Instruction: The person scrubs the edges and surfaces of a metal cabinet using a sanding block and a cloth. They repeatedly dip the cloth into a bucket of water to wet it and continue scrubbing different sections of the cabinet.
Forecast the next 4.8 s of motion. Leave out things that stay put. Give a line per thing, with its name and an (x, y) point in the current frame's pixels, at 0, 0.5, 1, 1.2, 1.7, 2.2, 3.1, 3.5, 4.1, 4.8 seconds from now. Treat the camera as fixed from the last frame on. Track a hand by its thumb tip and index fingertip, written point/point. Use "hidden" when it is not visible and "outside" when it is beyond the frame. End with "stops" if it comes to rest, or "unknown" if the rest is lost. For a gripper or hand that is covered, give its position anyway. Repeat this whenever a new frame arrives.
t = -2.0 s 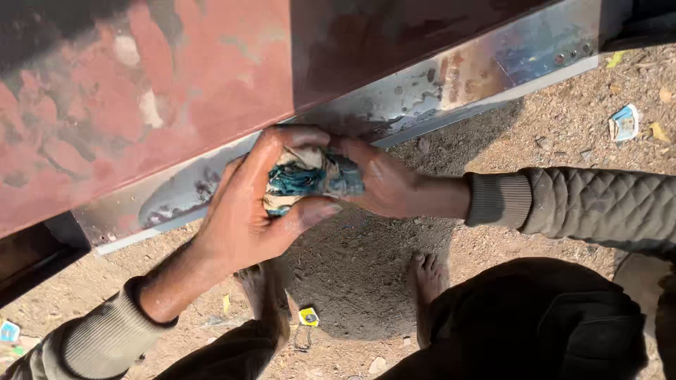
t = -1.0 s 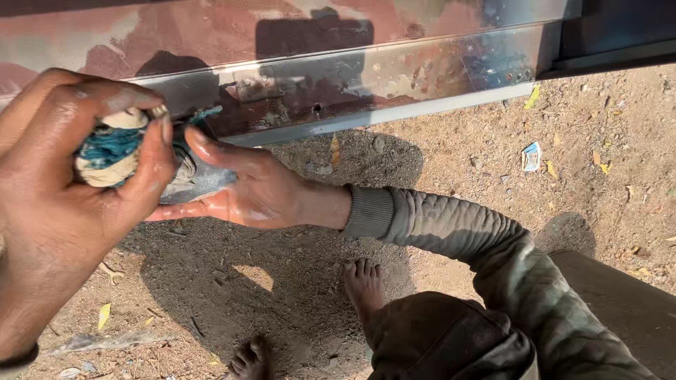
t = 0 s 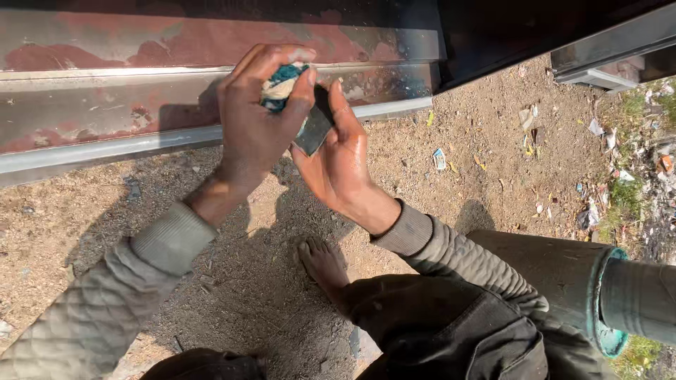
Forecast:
teal and cream cloth: (281, 87) (198, 137) (317, 117) (275, 132) (120, 187) (121, 183) outside (110, 141) outside (28, 311)
gray folded sandpaper: (315, 122) (239, 116) (310, 123) (333, 125) (302, 115) (281, 119) (208, 129) (120, 114) (157, 132) (40, 158)
left hand: (306, 82)/(306, 57) (225, 139)/(226, 135) (318, 122)/(308, 101) (317, 114)/(317, 96) (141, 172)/(122, 168) (149, 176)/(133, 169) outside (110, 135)/(74, 117) outside (50, 284)/(42, 283)
right hand: (344, 91)/(308, 88) (290, 158)/(262, 134) (324, 148)/(300, 123) (342, 146)/(318, 126) (316, 77)/(277, 96) (279, 131)/(246, 119) (211, 155)/(166, 141) (152, 167)/(110, 158) (157, 158)/(97, 151) (59, 186)/outside

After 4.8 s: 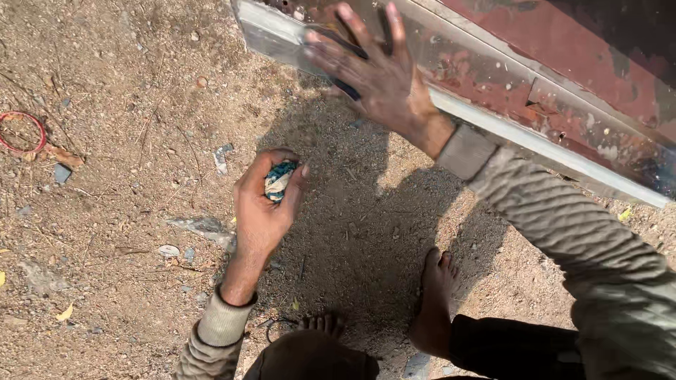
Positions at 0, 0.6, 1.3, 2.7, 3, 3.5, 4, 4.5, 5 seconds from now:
teal and cream cloth: (279, 180) (260, 185) (353, 183) (323, 207) (279, 230) (302, 227) (347, 212) (336, 214) (371, 180)
gray folded sandpaper: (340, 65) (499, 138) (469, 149) (325, 74) (401, 100) (315, 70) (274, 55) (654, 208) (615, 194)
left hand: (304, 171)/(296, 165) (286, 171)/(280, 167) (370, 181)/(365, 176) (347, 201)/(341, 194) (311, 219)/(309, 216) (326, 216)/(322, 212) (373, 207)/(367, 200) (354, 209)/(352, 203) (387, 177)/(382, 179)
right hand: (332, 95)/(310, 55) (482, 152)/(455, 124) (499, 192)/(495, 153) (372, 89)/(328, 65) (380, 113)/(349, 79) (317, 96)/(281, 53) (314, 63)/(271, 37) (619, 234)/(612, 201) (637, 191)/(627, 202)

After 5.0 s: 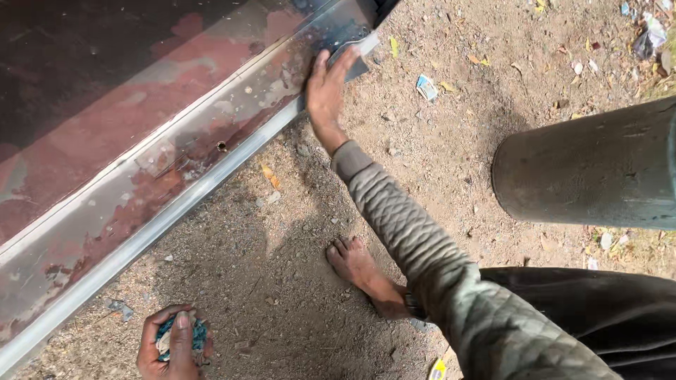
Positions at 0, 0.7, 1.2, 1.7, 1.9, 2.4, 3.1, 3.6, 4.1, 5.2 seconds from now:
teal and cream cloth: (175, 337) (209, 237) (223, 224) (265, 222) (261, 201) (245, 35) (349, 35) (403, 60) (334, 78) (435, 44)
gray folded sandpaper: (350, 58) (311, 161) (288, 191) (340, 182) (319, 168) outside (410, 33) (364, 94) hidden (310, 100)
left hand: (183, 317)/(188, 315) (231, 221)/(226, 207) (253, 202)/(248, 197) (296, 205)/(298, 196) (298, 197)/(294, 185) outside (360, 25)/(353, 24) (410, 79)/(417, 54) (317, 96)/(328, 94) (440, 69)/(438, 53)
right hand: (349, 46)/(368, 46) (321, 174)/(304, 149) (313, 181)/(307, 165) (336, 138)/(337, 121) (325, 120)/(327, 99) (259, 40)/(205, 22) (408, 48)/(412, 36) (367, 99)/(369, 94) (244, 135)/(260, 126) (313, 95)/(310, 100)

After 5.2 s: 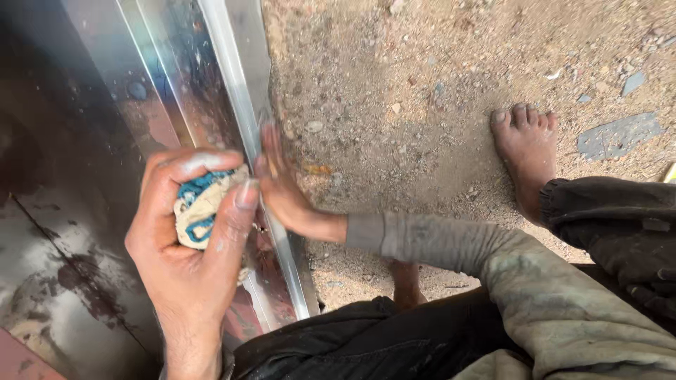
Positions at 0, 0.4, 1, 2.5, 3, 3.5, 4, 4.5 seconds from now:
teal and cream cloth: (207, 207) (211, 209) (223, 201) (211, 188) (216, 174) (261, 55) (211, 86) (234, 203)
gray folded sandpaper: (264, 129) (277, 114) (298, 90) hidden (276, 132) (260, 70) (243, 6) (243, 32)
left hand: (254, 182)/(230, 161) (255, 198)/(237, 180) (263, 185)/(245, 166) (255, 170)/(224, 145) (251, 154)/(228, 131) (286, 76)/(260, 45) (225, 72)/(213, 65) (248, 174)/(244, 169)
right hand: (257, 141)/(267, 111) (265, 147)/(273, 111) (307, 103)/(312, 81) (254, 140)/(251, 90) (290, 129)/(280, 87) (254, 132)/(259, 88) (237, 71)/(244, 24) (247, 99)/(245, 48)

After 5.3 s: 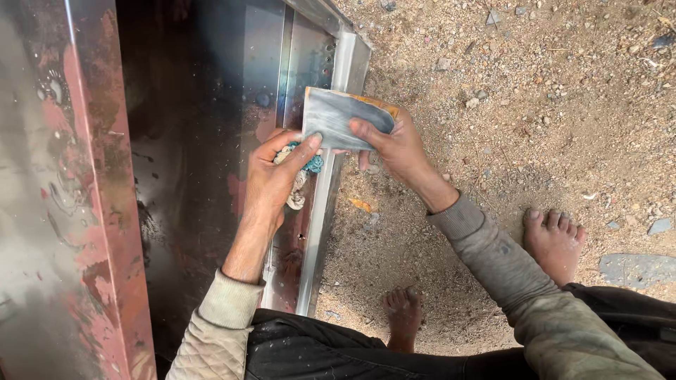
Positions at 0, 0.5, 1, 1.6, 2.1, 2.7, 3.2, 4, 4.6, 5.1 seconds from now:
teal and cream cloth: (299, 169) (284, 172) (303, 209) (317, 226) (319, 230) (339, 220) (339, 228) (381, 99) hidden hidden
gray folded sandpaper: (344, 120) (383, 72) (360, 64) (356, 83) (341, 179) (356, 86) (360, 71) (356, 163) (438, 85) (434, 98)
left hand: (316, 144)/(316, 143) (286, 146)/(295, 147) (303, 182)/(306, 174) (324, 204)/(325, 196) (328, 219)/(329, 207) (355, 205)/(355, 195) (360, 224)/(359, 211) (400, 117)/(387, 72) (345, 154)/(363, 140) (357, 160)/(365, 149)
right hand: (365, 124)/(354, 106) (376, 96)/(377, 60) (346, 90)/(345, 77) (346, 95)/(357, 83) (337, 145)/(353, 111) (352, 98)/(357, 79) (350, 83)/(360, 72) (347, 152)/(353, 118) (446, 109)/(434, 85) (449, 110)/(432, 92)

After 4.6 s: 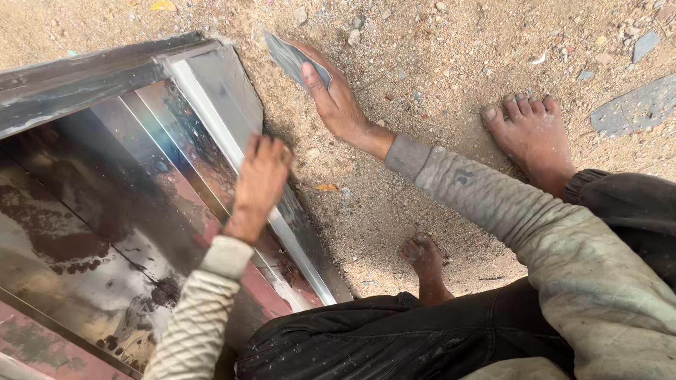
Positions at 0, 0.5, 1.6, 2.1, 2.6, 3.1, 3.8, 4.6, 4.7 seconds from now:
gray folded sandpaper: (295, 62) (298, 78) hidden hidden hidden hidden outside outside outside
left hand: (268, 170)/(277, 147) (286, 165)/(289, 150) unknown

